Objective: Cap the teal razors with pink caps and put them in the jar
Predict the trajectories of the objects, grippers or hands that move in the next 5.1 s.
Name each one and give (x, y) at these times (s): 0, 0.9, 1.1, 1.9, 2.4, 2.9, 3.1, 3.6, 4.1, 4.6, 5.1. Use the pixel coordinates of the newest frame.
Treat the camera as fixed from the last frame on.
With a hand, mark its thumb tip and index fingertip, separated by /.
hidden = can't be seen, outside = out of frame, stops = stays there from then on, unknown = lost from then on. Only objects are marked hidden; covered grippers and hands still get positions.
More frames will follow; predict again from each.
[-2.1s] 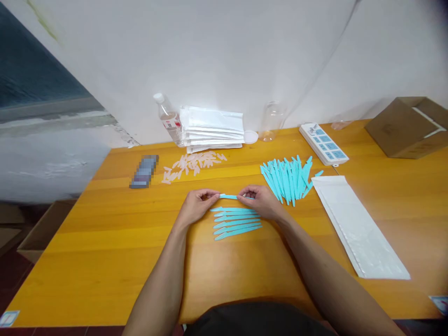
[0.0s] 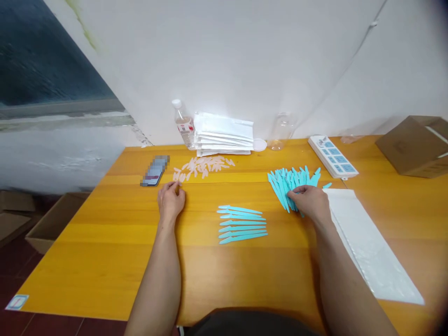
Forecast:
teal razor: hidden (251, 203) (250, 203) (246, 203) (241, 205) stops
pink razor cap: hidden (197, 186) (210, 190) (228, 201) (226, 202) stops
left hand: (180, 189)/(181, 183) (194, 188)/(194, 189) (207, 190)/(207, 192) (227, 200)/(227, 202) (223, 200)/(225, 201) (225, 210)/(227, 201) (227, 215)/(227, 199) (226, 227)/(229, 197) (203, 188)/(202, 184) (180, 182)/(178, 181) (191, 181)/(190, 180)
right hand: (291, 193)/(293, 194) (252, 203)/(250, 207) (251, 203)/(249, 207) (251, 205)/(248, 207) (244, 203)/(242, 204) (248, 211)/(245, 203) (249, 208)/(247, 202) (256, 198)/(255, 196) (283, 191)/(289, 192) (280, 191)/(281, 191) (252, 198)/(252, 202)

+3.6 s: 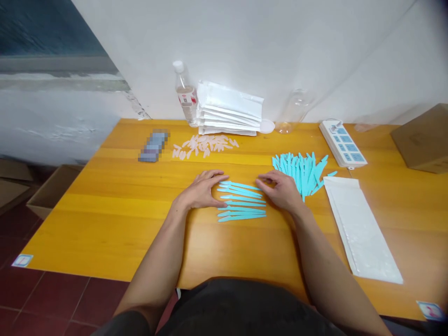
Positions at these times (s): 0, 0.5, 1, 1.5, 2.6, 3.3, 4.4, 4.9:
teal razor: hidden hidden hidden (255, 181) (250, 186) (249, 179) (242, 181) (242, 181)
pink razor cap: hidden hidden hidden hidden (226, 178) (237, 174) (228, 177) (228, 177)
left hand: (226, 206)/(230, 178) (204, 166)/(203, 162) (180, 158)/(177, 157) (192, 159)/(191, 158) (222, 180)/(223, 181) (219, 176)/(219, 173) (224, 202)/(226, 193) (225, 201)/(226, 191)
right hand: (259, 180)/(258, 178) (287, 175)/(292, 177) (285, 174)/(285, 175) (255, 180)/(254, 183) (249, 185)/(249, 187) (248, 177)/(247, 179) (245, 186)/(243, 184) (246, 186)/(244, 181)

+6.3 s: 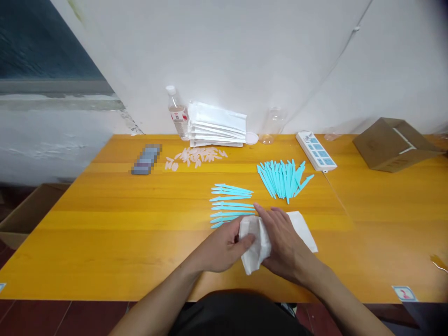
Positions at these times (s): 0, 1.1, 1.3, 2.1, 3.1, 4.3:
white paper pouch: (277, 237) (293, 237) (287, 241) (289, 236) (282, 232) (280, 233)
teal razor: (225, 223) (236, 235) hidden hidden hidden hidden
teal razor: (227, 218) (227, 218) (227, 218) (236, 239) hidden hidden
teal razor: (231, 214) (231, 214) (231, 214) (231, 214) (234, 235) hidden
left hand: (255, 234)/(259, 226) (216, 240)/(220, 237) (245, 245)/(245, 244) (226, 242)/(222, 243) (225, 238)/(220, 241) (229, 216)/(230, 215)
right hand: (258, 244)/(256, 207) (268, 242)/(260, 225) (262, 251)/(252, 229) (262, 247)/(253, 228) (256, 245)/(246, 226) (254, 245)/(244, 223)

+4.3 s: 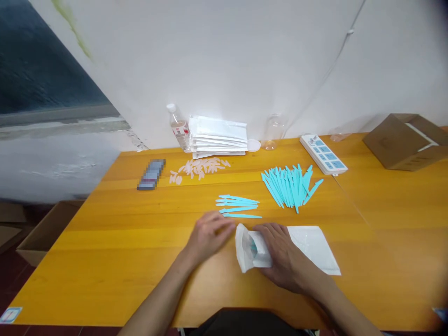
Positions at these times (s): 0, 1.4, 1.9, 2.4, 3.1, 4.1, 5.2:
white paper pouch: (290, 248) (294, 246) (286, 242) (293, 245) (299, 244) (297, 244) (278, 237)
teal razor: (238, 209) (228, 210) (248, 244) hidden hidden hidden hidden
teal razor: (237, 204) (237, 204) (237, 204) (239, 205) (230, 236) hidden hidden
teal razor: (237, 201) (237, 201) (237, 201) (237, 201) (237, 201) (241, 233) hidden
teal razor: (239, 198) (239, 198) (239, 198) (239, 198) (239, 198) (239, 198) (251, 233)
left hand: (235, 231)/(236, 229) (218, 216)/(217, 219) (238, 244)/(238, 244) (224, 207)/(224, 199) (213, 239)/(210, 241) (222, 235)/(221, 237) (250, 239)/(257, 228)
right hand: (264, 261)/(252, 237) (268, 254)/(255, 224) (262, 255)/(248, 224) (267, 254)/(254, 222) (273, 249)/(260, 219) (271, 249)/(259, 218) (260, 250)/(249, 211)

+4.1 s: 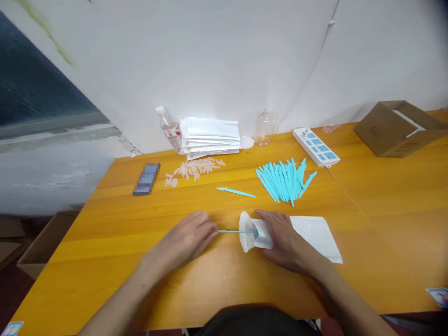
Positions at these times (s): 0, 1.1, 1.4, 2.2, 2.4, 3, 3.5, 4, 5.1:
white paper pouch: (293, 237) (274, 234) (246, 223) (207, 120) (207, 131) (208, 125) stops
teal razor: (237, 192) (246, 235) hidden hidden hidden hidden hidden hidden hidden
teal razor: hidden hidden hidden hidden hidden hidden hidden (259, 188) (234, 202)
left hand: (217, 235)/(217, 237) (243, 237)/(249, 225) (255, 258)/(213, 195) (199, 120)/(197, 110) (205, 131)/(205, 125) (205, 119)/(203, 114) (175, 187)/(172, 179) (179, 187)/(177, 182) (211, 206)/(214, 204)
right hand: (267, 245)/(254, 215) (256, 246)/(242, 208) (234, 238)/(251, 186) (209, 128)/(203, 112) (208, 143)/(209, 124) (216, 145)/(213, 116) (265, 199)/(267, 196) (262, 195)/(264, 201) (245, 204)/(244, 210)

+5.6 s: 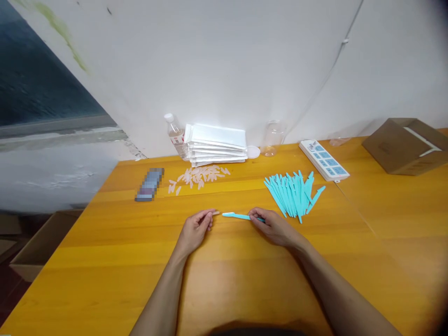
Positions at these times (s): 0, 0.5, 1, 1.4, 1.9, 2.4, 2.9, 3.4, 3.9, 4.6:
pink razor cap: (216, 213) (224, 217) (228, 221) (224, 223) (224, 223) (224, 223) (224, 223) hidden hidden hidden
pink razor cap: hidden hidden hidden hidden hidden (215, 212) (222, 214) (227, 219) (225, 220) (230, 216)
left hand: (212, 215)/(216, 213) (220, 216)/(223, 220) (227, 221)/(230, 217) (213, 212)/(216, 208) (179, 191)/(177, 190) (214, 212)/(217, 210) (220, 216)/(223, 215) (226, 220)/(226, 225) (225, 220)/(225, 225) (231, 226)/(234, 215)
right hand: (252, 217)/(252, 224) (252, 219)/(251, 225) (252, 212)/(251, 215) (296, 199)/(298, 201) (251, 220)/(251, 226) (250, 224)/(248, 230) (253, 222)/(250, 226) (251, 221)/(248, 225) (251, 221)/(248, 225) (246, 214)/(243, 211)

